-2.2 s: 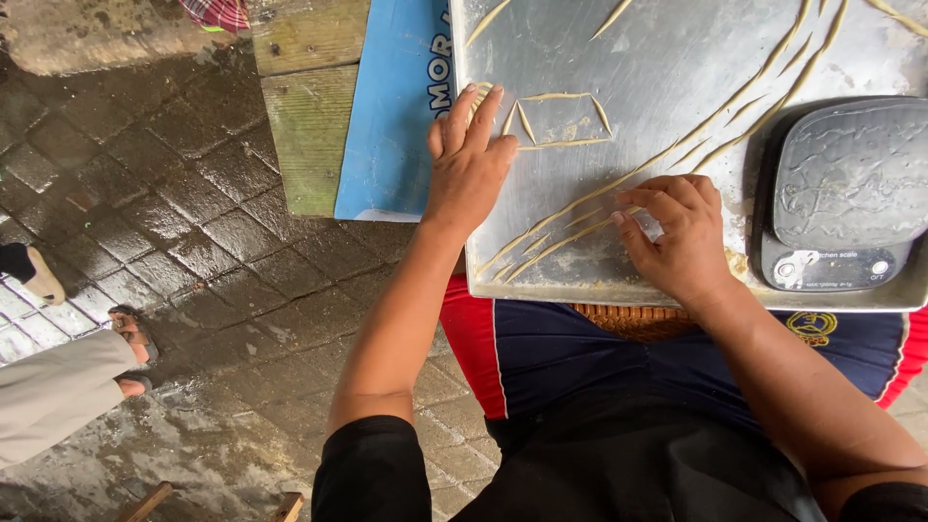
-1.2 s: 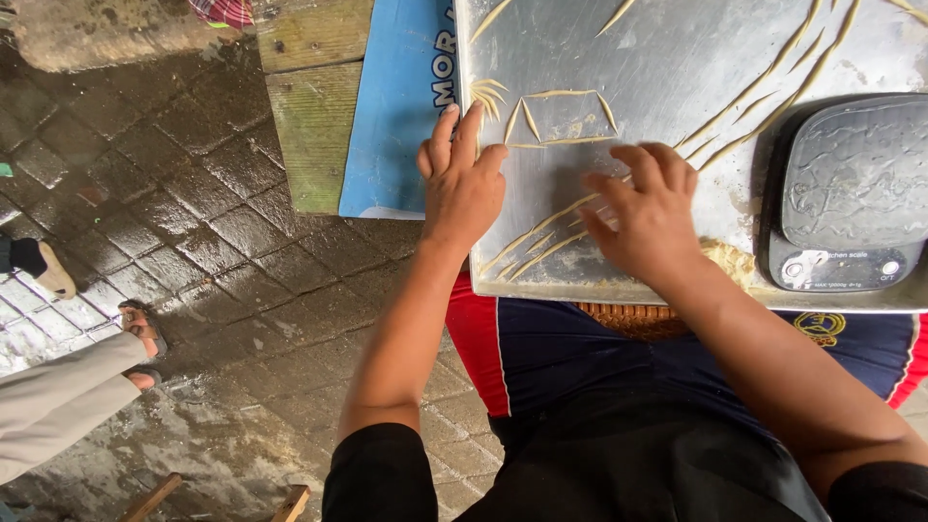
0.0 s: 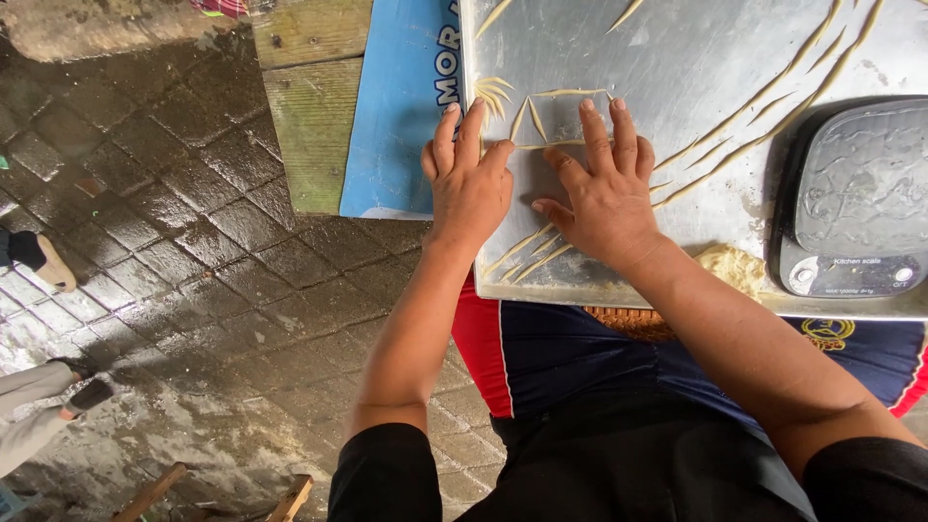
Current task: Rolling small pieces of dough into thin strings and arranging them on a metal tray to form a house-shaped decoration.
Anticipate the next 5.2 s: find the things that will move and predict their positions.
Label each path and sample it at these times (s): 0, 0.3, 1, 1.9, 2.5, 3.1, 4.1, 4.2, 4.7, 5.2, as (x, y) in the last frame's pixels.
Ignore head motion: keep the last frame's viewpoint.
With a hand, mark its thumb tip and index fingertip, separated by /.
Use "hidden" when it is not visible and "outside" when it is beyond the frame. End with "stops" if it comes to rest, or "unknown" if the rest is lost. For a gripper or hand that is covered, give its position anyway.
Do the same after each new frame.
lump of dough: (729, 268) (729, 268) (729, 268) (734, 282) (830, 383) outside (885, 432) (891, 424) (806, 338) (738, 267)
left hand: (491, 162)/(508, 152) (488, 177)/(498, 154) (573, 224)/(571, 197) (720, 293)/(719, 258) (829, 375)/(797, 300) outside (895, 440)/(866, 287) (927, 458)/(917, 335) (822, 308)/(846, 290) (732, 273)/(722, 222)
right hand: (533, 203)/(553, 157) (597, 187)/(602, 163) (788, 266)/(779, 253) (736, 285)/(738, 244) (905, 391)/(828, 328) outside outside outside (906, 357)/(879, 288) (794, 275)/(798, 260)

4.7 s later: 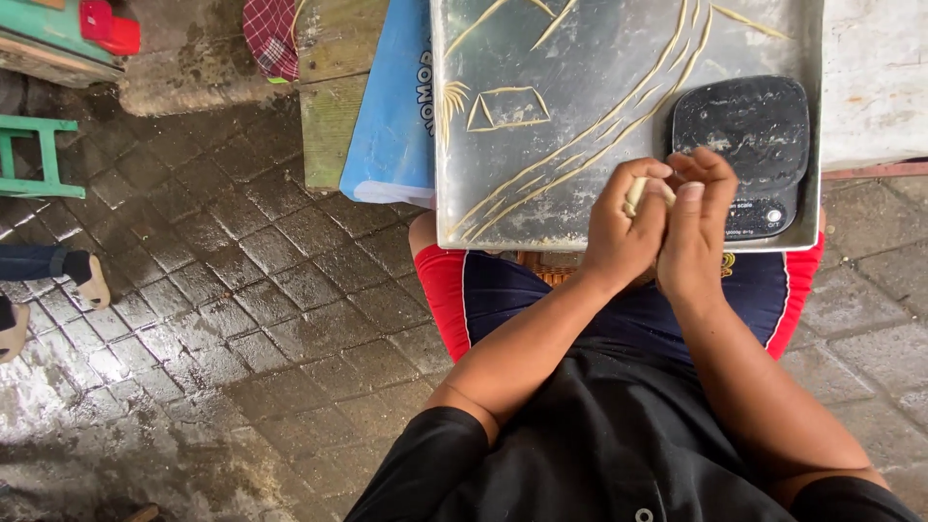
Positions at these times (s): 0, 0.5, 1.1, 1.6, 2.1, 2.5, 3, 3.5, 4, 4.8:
lump of dough: (638, 196) (624, 196) (638, 208) (652, 209) (629, 228) (630, 225) (622, 228) (627, 231) stops
left hand: (654, 182)/(668, 167) (623, 202)/(617, 170) (627, 217)/(646, 194) (640, 216)/(657, 181) (632, 239)/(628, 200) (631, 233)/(622, 205) (621, 245)/(617, 212) (625, 241)/(625, 210) (625, 238)/(625, 207) (600, 189)/(614, 184)
right hand: (694, 190)/(685, 159) (673, 205)/(676, 195) (651, 209)/(653, 200) (734, 174)/(738, 171) (734, 162)/(733, 153) (737, 155)/(735, 152) (728, 161)/(725, 157) (649, 239)/(653, 226) (693, 198)/(694, 193) (639, 213)/(639, 201)

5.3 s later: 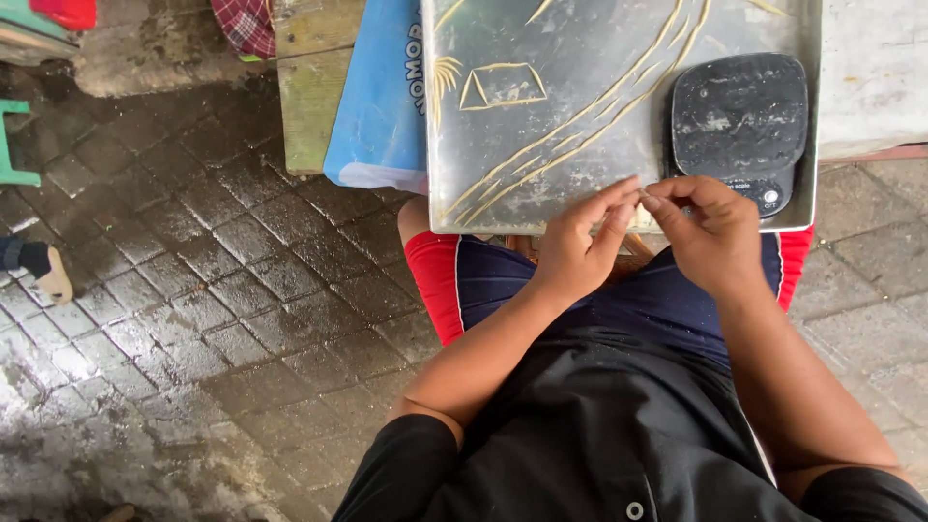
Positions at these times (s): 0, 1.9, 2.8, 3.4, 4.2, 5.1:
thin dough string: (641, 191) hidden (508, 173) (454, 130) (467, 110) (467, 130)
left hand: (633, 205)/(640, 175) (567, 183)/(621, 109) (444, 150)/(508, 109) (445, 151)/(440, 143) (466, 140)/(456, 142) (453, 147)/(448, 152)
right hand: (649, 201)/(652, 194) (615, 104)/(708, 45) (518, 193)/(520, 170) (582, 138)/(593, 134) (655, 233)/(658, 219) (636, 238)/(641, 225)

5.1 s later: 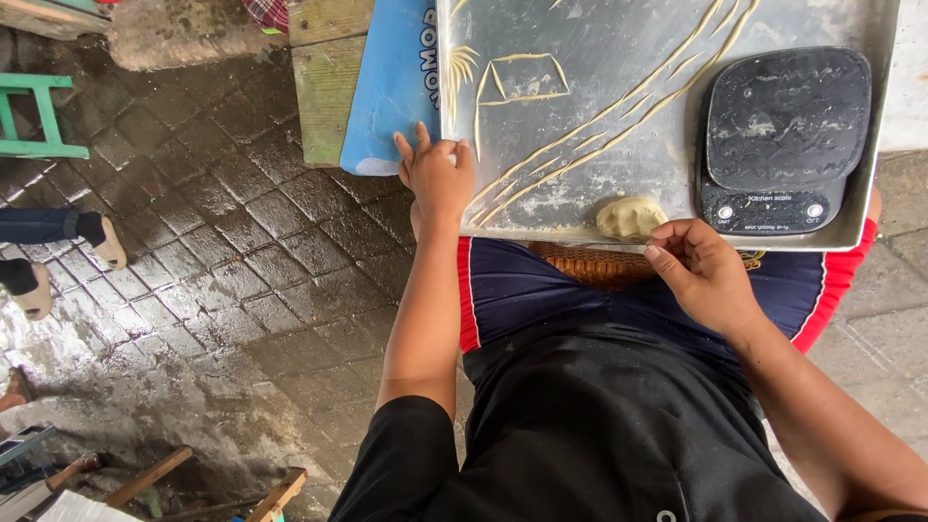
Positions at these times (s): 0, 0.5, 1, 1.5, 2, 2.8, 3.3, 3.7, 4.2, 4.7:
left hand: (463, 148)/(459, 151) (477, 160)/(469, 156) (477, 150)/(468, 147) (476, 150)/(469, 145) (470, 155)/(465, 150) (444, 191)/(432, 205) (472, 172)/(467, 157) (470, 171)/(472, 161) (468, 170)/(473, 162) (453, 197)/(446, 182)
right hand: (649, 251)/(656, 237) (652, 258)/(658, 243) (646, 261)/(653, 247) (647, 264)/(654, 250) (646, 262)/(652, 249) (881, 107)/(915, 94) (789, 188)/(805, 181) (774, 205)/(786, 197) (778, 215)/(791, 209) (668, 227)/(665, 208)

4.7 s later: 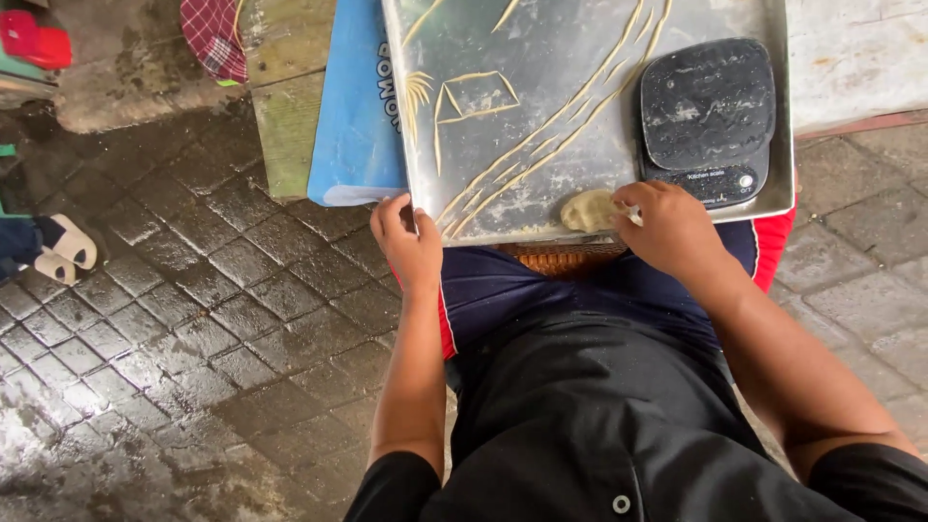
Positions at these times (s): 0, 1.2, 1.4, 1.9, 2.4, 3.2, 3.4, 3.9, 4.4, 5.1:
lump of dough: (592, 210) (603, 204) (604, 204) (599, 210) (602, 210) (602, 210) (602, 210) (602, 210) (602, 210) (627, 213)
left hand: (417, 215)/(409, 200) (419, 232)/(411, 223) (417, 233)/(408, 224) (420, 232)/(413, 224) (413, 238)/(401, 226) (419, 236)/(402, 223) (506, 227)/(508, 183) (494, 162)/(589, 97) (328, 179)/(363, 139) (618, 217)/(621, 194)
right hand: (622, 217)/(616, 199) (639, 207)/(629, 192) (635, 202)/(627, 192) (635, 197)/(626, 190) (735, 121)/(726, 117) (652, 181)/(651, 178) (557, 250)/(560, 247) (570, 204)/(564, 189) (697, 133)/(698, 135) (634, 203)/(642, 192)

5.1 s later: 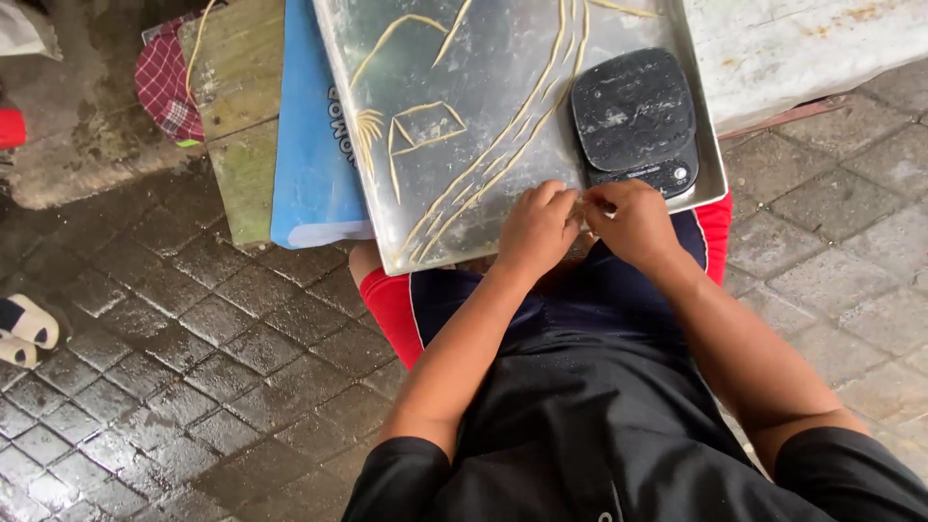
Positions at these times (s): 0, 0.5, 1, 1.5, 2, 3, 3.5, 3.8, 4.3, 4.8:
lump of dough: (580, 212) (551, 219) stops
thin dough string: hidden (635, 135) (502, 240) hidden hidden hidden (476, 217) (471, 215) (463, 212) hidden
left hand: (575, 219)/(575, 197) (512, 238)/(516, 222) (437, 187)/(517, 125) (515, 240)/(515, 166) (501, 213)/(514, 146) (424, 217)/(499, 144) (385, 203)/(474, 125) (413, 208)/(438, 121) (384, 199)/(448, 120) (360, 225)/(402, 175)
right hand: (588, 204)/(594, 193) (638, 139)/(637, 131) (513, 219)/(507, 212) (510, 185)/(567, 122) (540, 199)/(561, 103) (476, 205)/(523, 132) (529, 121)/(531, 45) (449, 177)/(501, 77) (511, 126)/(510, 103) (436, 218)/(436, 193)

